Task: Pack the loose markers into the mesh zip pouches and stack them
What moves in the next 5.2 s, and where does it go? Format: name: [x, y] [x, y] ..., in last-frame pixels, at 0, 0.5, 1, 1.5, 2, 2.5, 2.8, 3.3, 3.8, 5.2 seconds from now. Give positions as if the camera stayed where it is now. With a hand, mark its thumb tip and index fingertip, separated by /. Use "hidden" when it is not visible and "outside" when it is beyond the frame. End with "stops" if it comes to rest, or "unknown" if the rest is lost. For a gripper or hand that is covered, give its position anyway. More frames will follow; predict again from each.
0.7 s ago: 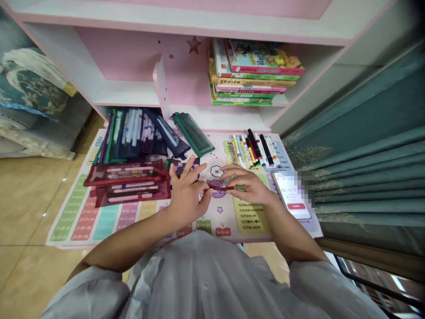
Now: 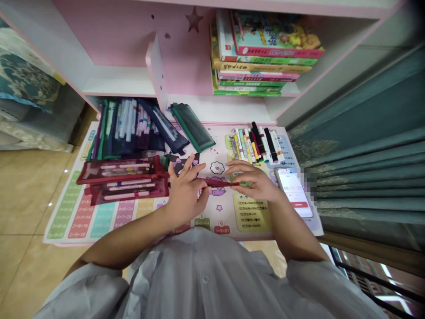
left hand: [206, 187]/[206, 193] [205, 184]/[204, 191] [204, 184]/[202, 190] [199, 183]/[199, 188] [196, 182]/[195, 188] [191, 180]/[190, 187] [189, 180]/[188, 186] [185, 179]/[183, 186] [181, 177]/[180, 184] [184, 174]/[181, 175]
right hand: [232, 186]/[232, 187] [232, 184]/[231, 184] [234, 183]/[234, 183] [237, 180]/[237, 180] [239, 179]/[239, 179] [240, 179]/[240, 179] [241, 177]/[241, 178] [242, 177]/[242, 178] [243, 176]/[243, 176] [245, 176]/[240, 174]

